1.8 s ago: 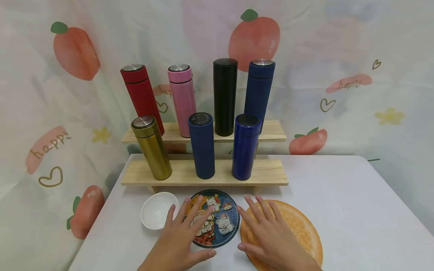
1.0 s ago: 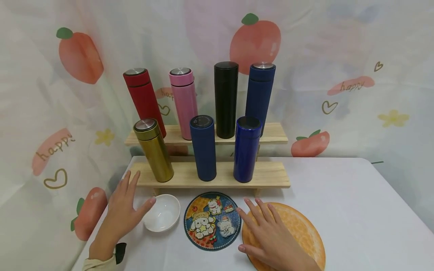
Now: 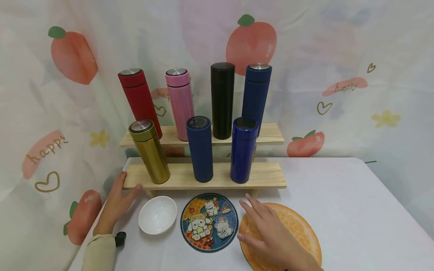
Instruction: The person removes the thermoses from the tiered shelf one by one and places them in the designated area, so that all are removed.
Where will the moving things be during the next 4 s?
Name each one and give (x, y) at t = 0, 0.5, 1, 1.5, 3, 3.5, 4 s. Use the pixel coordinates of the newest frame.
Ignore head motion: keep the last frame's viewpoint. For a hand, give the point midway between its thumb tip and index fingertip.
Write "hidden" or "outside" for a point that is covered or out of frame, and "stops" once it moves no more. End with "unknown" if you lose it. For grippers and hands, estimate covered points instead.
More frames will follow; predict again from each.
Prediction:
glossy blue thermos: (243, 151) (243, 151) (243, 151) (243, 150) (293, 149) (307, 147) (299, 145)
right hand: (247, 215) (265, 174) (261, 154) (251, 150) (296, 149) (311, 146) (304, 143)

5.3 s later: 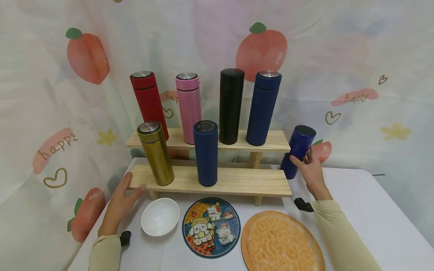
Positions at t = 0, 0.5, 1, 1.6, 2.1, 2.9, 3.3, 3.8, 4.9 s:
navy thermos with black top: (207, 154) (207, 154) (207, 154) (207, 154) (207, 154) (207, 154) (218, 156) (242, 157) (305, 155)
right hand: (308, 148) (317, 142) (296, 142) (250, 147) (226, 151) (216, 154) (228, 156) (250, 156) (309, 156)

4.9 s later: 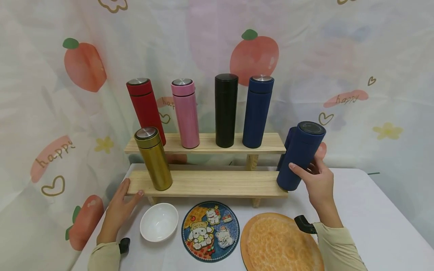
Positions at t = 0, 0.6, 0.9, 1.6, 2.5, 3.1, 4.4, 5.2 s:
navy thermos with black top: (300, 156) (318, 162) (320, 163) (319, 159) (315, 153) stops
right hand: (303, 156) (321, 162) (322, 163) (323, 156) (321, 153) (334, 152) (299, 139) (249, 140)

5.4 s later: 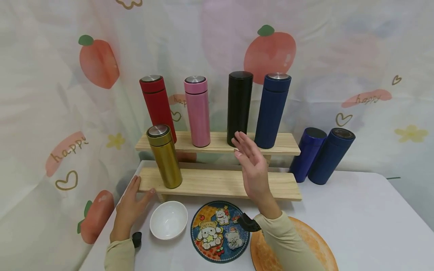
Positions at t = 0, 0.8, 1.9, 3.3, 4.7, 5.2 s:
gold thermos: (165, 157) (165, 157) (166, 157) (217, 159) (291, 156) (317, 157)
right hand: (246, 142) (192, 149) (175, 150) (227, 154) (300, 150) (326, 150)

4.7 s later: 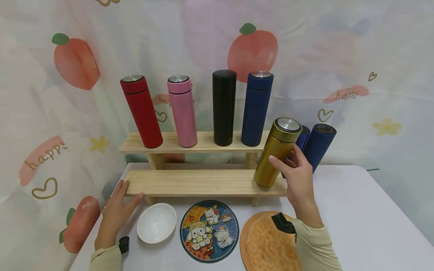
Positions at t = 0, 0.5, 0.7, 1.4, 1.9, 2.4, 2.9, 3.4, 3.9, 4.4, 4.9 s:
gold thermos: (277, 153) (301, 152) (308, 154) (333, 161) (344, 158) (342, 153) (338, 151) (336, 152) (343, 146) stops
right hand: (284, 147) (309, 146) (316, 148) (340, 153) (349, 150) (348, 145) (344, 145) (343, 147) (366, 145) (372, 122) (328, 105)

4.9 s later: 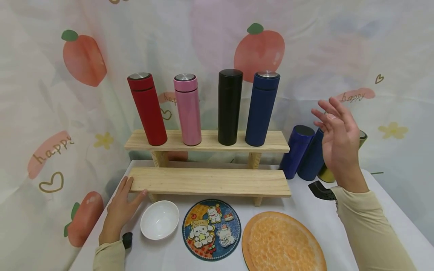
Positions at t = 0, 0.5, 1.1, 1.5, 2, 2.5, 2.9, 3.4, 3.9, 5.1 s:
navy thermos with silver top: (262, 108) (262, 108) (262, 108) (261, 109) (261, 110) (268, 111) (281, 116) (296, 120) (308, 126) (314, 151)
right hand: (335, 106) (294, 103) (273, 108) (271, 110) (269, 111) (275, 112) (287, 116) (302, 121) (314, 125) (322, 150)

